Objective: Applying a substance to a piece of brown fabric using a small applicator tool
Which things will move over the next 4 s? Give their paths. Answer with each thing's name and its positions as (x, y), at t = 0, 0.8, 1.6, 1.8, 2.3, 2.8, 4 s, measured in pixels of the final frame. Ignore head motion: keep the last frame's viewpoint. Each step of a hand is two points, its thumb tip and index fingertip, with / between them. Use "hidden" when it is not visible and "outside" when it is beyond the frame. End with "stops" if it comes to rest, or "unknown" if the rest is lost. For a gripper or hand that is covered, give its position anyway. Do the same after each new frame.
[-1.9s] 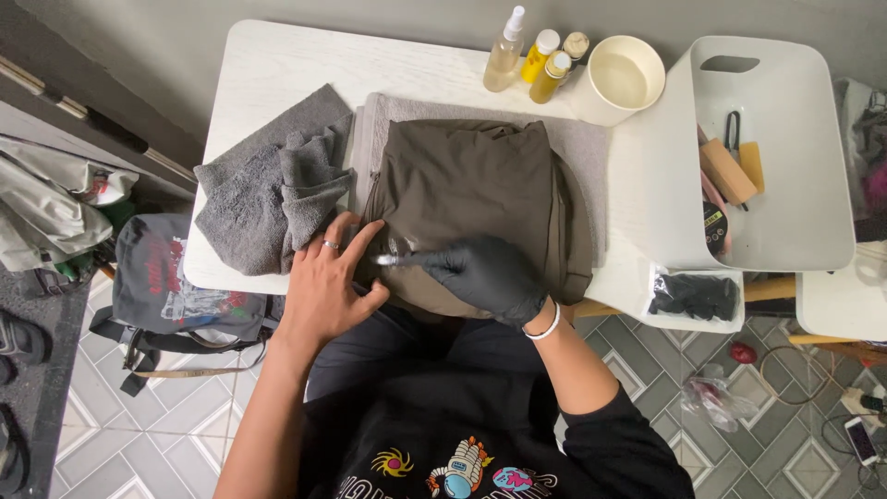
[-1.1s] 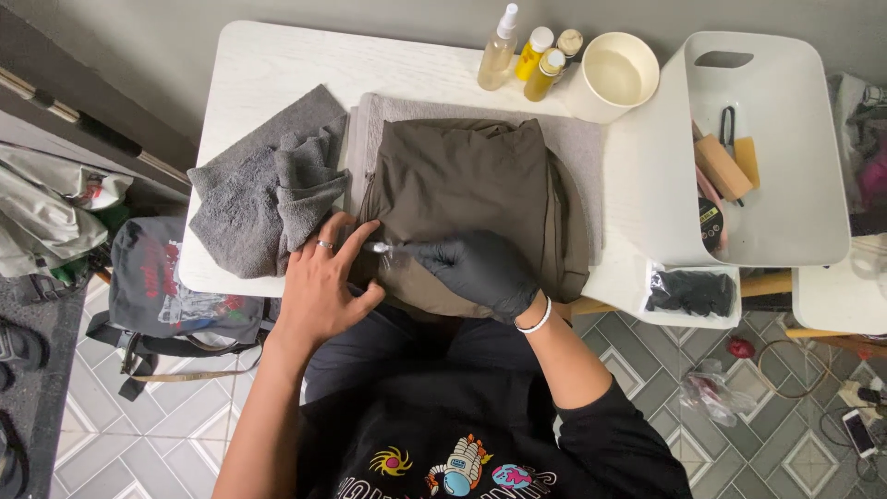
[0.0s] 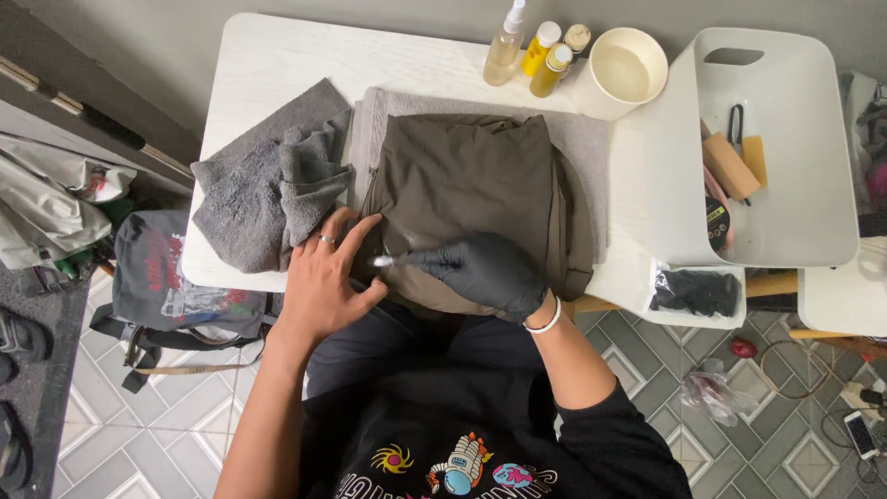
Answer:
small toothbrush: (391, 261) (414, 243) (445, 249) (437, 240) (419, 261) (420, 260) (435, 276)
left hand: (376, 284)/(378, 216) (375, 286)/(378, 217) (417, 283)/(412, 222) (414, 294)/(418, 219) (416, 286)/(424, 211) stops
right hand: (423, 264)/(405, 253) (444, 253)/(445, 238) (477, 261)/(474, 222) (468, 269)/(466, 234) (461, 261)/(459, 241) (454, 269)/(449, 263) (461, 314)/(447, 283)

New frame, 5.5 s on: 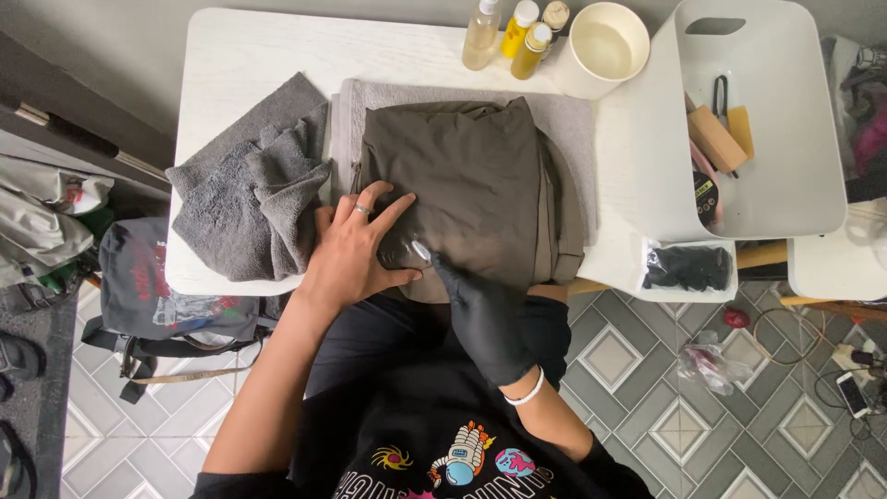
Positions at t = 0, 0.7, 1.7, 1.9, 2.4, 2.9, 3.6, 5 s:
small toothbrush: (424, 254) (415, 264) (426, 261) (398, 257) (407, 252) (421, 250) (389, 242) (462, 159)
dark gray towel: (249, 184) (249, 184) (249, 184) (249, 184) (249, 184) (249, 184) (249, 184) (316, 224)
left hand: (409, 281)/(411, 197) (407, 281)/(410, 197) (407, 279)/(411, 194) (405, 282)/(411, 197) (407, 284)/(396, 178) (405, 282)/(386, 176) (406, 280)/(385, 175) (420, 268)/(433, 237)
right hand: (441, 281)/(433, 258) (456, 280)/(451, 276) (457, 273)/(450, 269) (424, 272)/(416, 262) (421, 275)/(423, 271) (440, 278)/(439, 282) (443, 266)/(435, 250) (477, 185)/(472, 162)

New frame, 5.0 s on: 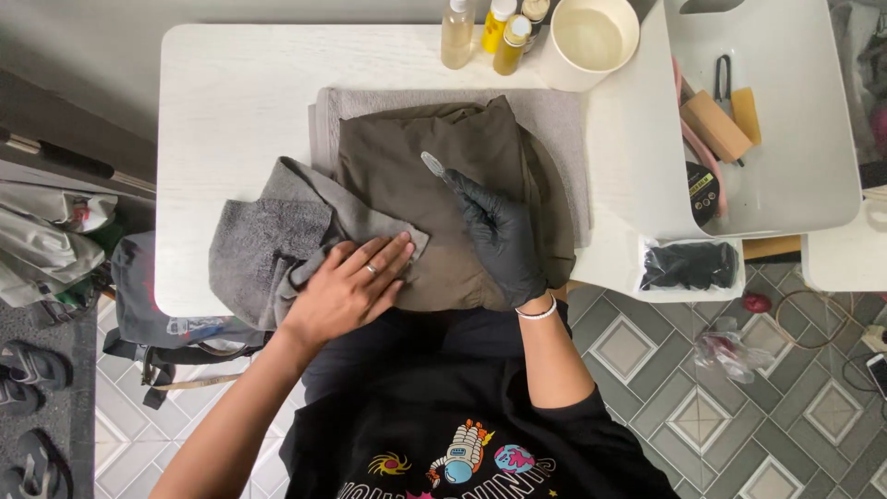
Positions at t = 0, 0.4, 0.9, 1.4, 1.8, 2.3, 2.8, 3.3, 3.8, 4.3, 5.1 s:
small toothbrush: (437, 168) (441, 164) (439, 165) (440, 164) (442, 165) (453, 160) (554, 82) (585, 32) (557, 90) (421, 256) (426, 270)
dark gray towel: (294, 241) (239, 250) (276, 256) (228, 258) (229, 261) (224, 237) (235, 228) stops
left hand: (401, 281)/(413, 249) (340, 293)/(353, 273) (403, 283)/(414, 267) (329, 283)/(336, 265) (347, 292)/(350, 284) (212, 182)/(189, 170) (414, 261)/(399, 217) (419, 272)/(402, 219) (421, 280)/(399, 214) (415, 298)/(409, 215) (410, 287)/(415, 212)
right hand: (454, 194)/(449, 170) (451, 192)/(454, 171) (449, 194)/(449, 173) (448, 192)/(449, 171) (451, 201)/(455, 176) (462, 198)/(460, 171) (559, 122)/(564, 95) (620, 50)/(613, 43) (585, 124)/(564, 111) (462, 258)/(448, 248) (454, 262)/(446, 239)

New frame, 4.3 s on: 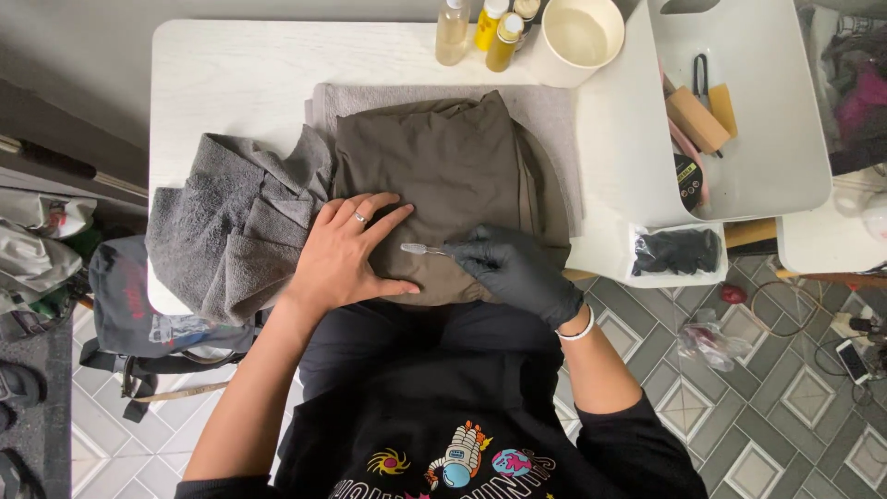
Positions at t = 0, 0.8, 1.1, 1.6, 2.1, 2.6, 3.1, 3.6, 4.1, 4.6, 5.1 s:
small toothbrush: (423, 249) (427, 264) (430, 261) (431, 266) (437, 249) (441, 243) (445, 240) (454, 238) (436, 251) (416, 261) (427, 245)
right hand: (464, 251)/(449, 242) (455, 255)/(445, 234) (461, 265)/(448, 254) (462, 269)/(452, 255) (470, 246)/(459, 230) (475, 254)/(460, 239) (484, 248)/(469, 240) (490, 249)/(477, 236) (471, 258)/(458, 253) (450, 261)/(436, 255) (454, 244)/(452, 233)

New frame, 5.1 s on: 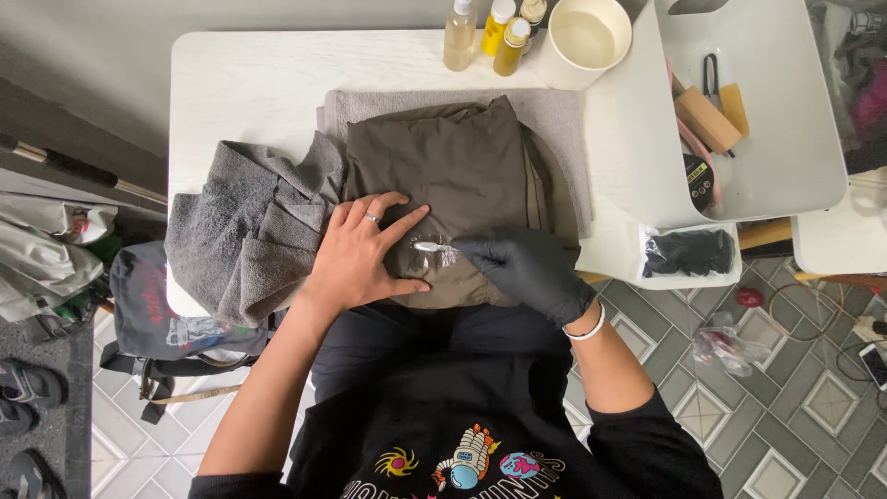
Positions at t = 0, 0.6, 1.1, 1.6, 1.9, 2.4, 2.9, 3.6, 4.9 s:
small toothbrush: (437, 247) (449, 253) (460, 239) (459, 264) (460, 255) (474, 262) (467, 267) (477, 265) (478, 246)
left hand: (421, 292)/(424, 209) (422, 291)/(425, 207) (422, 293)/(425, 208) (423, 293)/(424, 210) (436, 296)/(424, 208) (467, 286)/(460, 210) (459, 283)/(461, 207) (457, 286)/(471, 207) (455, 284)/(474, 202)
right hand: (463, 245)/(461, 236) (487, 258)/(472, 249) (495, 250)/(481, 238) (492, 263)/(478, 259) (480, 256)/(478, 235) (501, 270)/(492, 252) (496, 291)/(491, 276) (480, 314)/(482, 304) (474, 293)/(485, 295)

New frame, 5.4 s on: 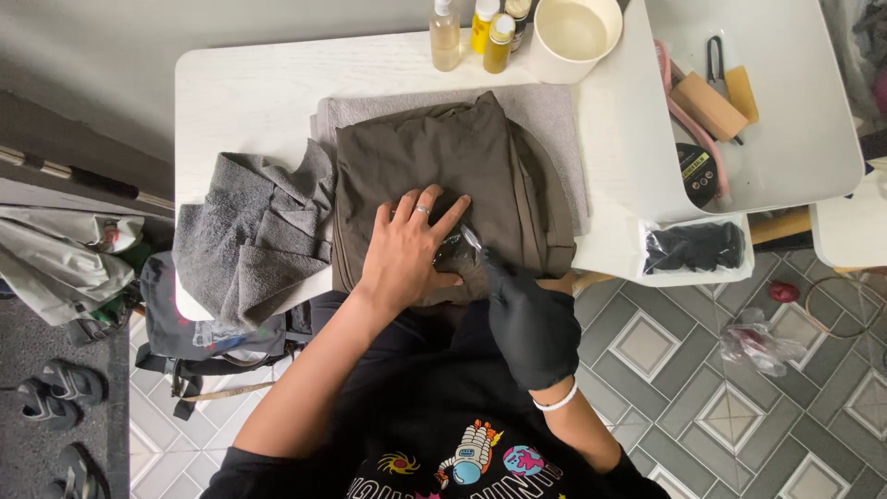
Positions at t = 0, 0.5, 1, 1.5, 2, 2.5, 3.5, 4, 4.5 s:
small toothbrush: (475, 243) (474, 238) (480, 228) (483, 223) (482, 219) (490, 224) (492, 218) (494, 223) (480, 230)
left hand: (452, 286)/(464, 201) (451, 285)/(465, 198) (450, 284)/(464, 199) (451, 284)/(466, 198) (452, 285)/(467, 198) (454, 286)/(466, 199) (454, 285)/(464, 196) (454, 287)/(465, 198) (429, 287)/(441, 205)
right hand: (468, 287)/(481, 293) (467, 281)/(481, 292) (472, 270)/(487, 286) (486, 265)/(493, 266) (485, 250)/(508, 222) (494, 266)/(486, 244) (502, 273)/(500, 263) (505, 271)/(500, 235) (497, 264)/(488, 271)

